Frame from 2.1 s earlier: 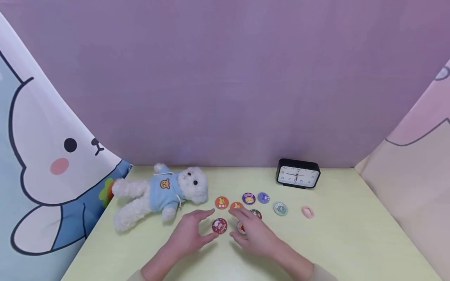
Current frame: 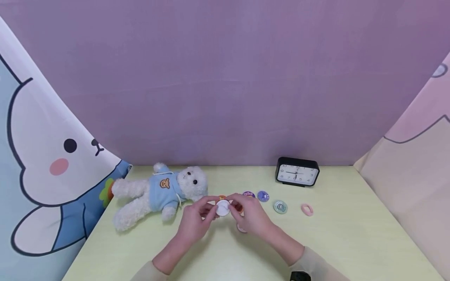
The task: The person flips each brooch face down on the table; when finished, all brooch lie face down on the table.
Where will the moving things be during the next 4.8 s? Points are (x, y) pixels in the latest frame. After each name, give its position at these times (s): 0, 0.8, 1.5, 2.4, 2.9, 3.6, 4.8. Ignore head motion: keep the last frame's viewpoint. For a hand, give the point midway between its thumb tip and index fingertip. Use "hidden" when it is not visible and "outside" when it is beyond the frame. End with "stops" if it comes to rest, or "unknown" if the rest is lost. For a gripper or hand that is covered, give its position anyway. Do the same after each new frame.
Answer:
dark red round brooch: (223, 208) (222, 214) (220, 224) stops
white brooch with red flower: (242, 229) (242, 229) (242, 229) (242, 229) (244, 226) (239, 220) (241, 219)
left hand: (217, 205) (219, 216) (217, 228) (229, 225) (241, 228) (237, 219) (238, 223)
right hand: (225, 205) (222, 216) (219, 225) (243, 216) (246, 230) (240, 225) (242, 223)

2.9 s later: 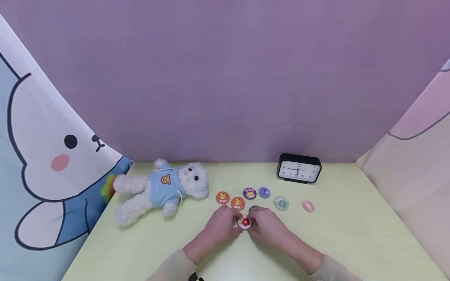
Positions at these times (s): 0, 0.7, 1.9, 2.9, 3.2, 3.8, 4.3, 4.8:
left hand: (242, 225) (238, 216) (238, 219) (240, 228) (241, 230) (231, 217) (218, 204) (220, 203)
right hand: (246, 226) (240, 221) (243, 219) (243, 228) (243, 230) (244, 219) (228, 201) (225, 200)

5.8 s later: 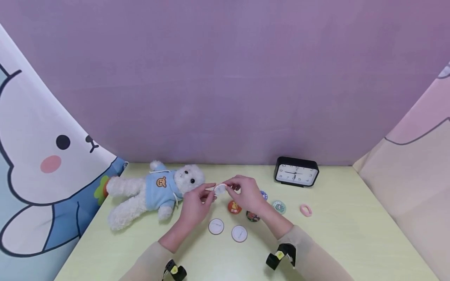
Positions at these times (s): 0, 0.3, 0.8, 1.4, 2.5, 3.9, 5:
orange round brooch: (220, 188) (223, 190) (221, 199) (217, 206) hidden hidden hidden
orange round brooch: (234, 207) (234, 207) (234, 207) hidden (234, 207) (236, 195) (234, 203)
left hand: (215, 189) (218, 191) (218, 201) (215, 211) (227, 211) (233, 197) (231, 204)
right hand: (223, 187) (224, 186) (221, 200) (216, 208) (238, 207) (239, 195) (235, 204)

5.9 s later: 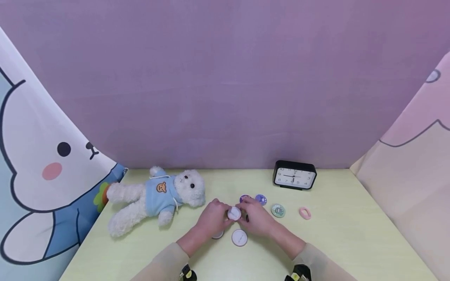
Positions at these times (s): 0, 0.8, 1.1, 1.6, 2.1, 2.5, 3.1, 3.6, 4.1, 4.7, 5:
dark green patterned brooch: (252, 219) (252, 219) (252, 219) (253, 219) (255, 206) (254, 201) (255, 205) (256, 213) (257, 222) (258, 228) (257, 229)
left hand: (231, 217) (236, 213) (247, 215) (248, 222) (250, 207) (249, 199) (252, 207) (254, 215) (255, 226) (255, 233) (253, 233)
right hand: (234, 214) (248, 210) (257, 216) (257, 221) (258, 206) (258, 201) (257, 207) (257, 215) (258, 224) (259, 232) (259, 230)

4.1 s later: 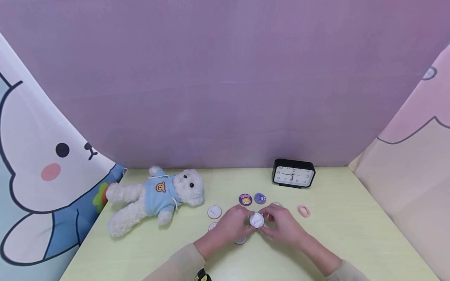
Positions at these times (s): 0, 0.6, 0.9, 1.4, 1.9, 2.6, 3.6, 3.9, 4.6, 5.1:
purple and yellow brooch: (245, 200) (245, 200) (245, 200) (245, 200) (245, 200) (244, 189) (239, 182) (240, 185) (237, 190) (234, 194)
left hand: (254, 224) (254, 231) (253, 231) (239, 203) (240, 201) (240, 189) (236, 183) (236, 185) (234, 191) (232, 196)
right hand: (258, 223) (258, 230) (258, 229) (257, 201) (246, 201) (244, 191) (241, 183) (241, 182) (238, 191) (235, 196)

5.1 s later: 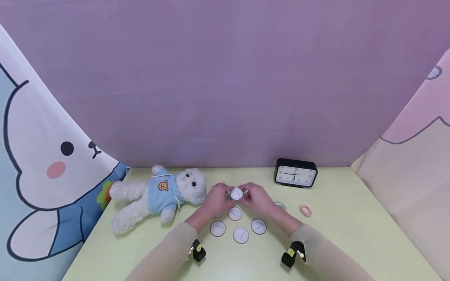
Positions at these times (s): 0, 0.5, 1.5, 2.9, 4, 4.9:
small blue brooch: hidden hidden (261, 197) (258, 182) (257, 194) (256, 196)
left hand: (234, 195) (233, 197) (255, 197) (256, 181) (255, 196) (255, 198)
right hand: (237, 195) (236, 197) (262, 196) (261, 183) (258, 195) (260, 197)

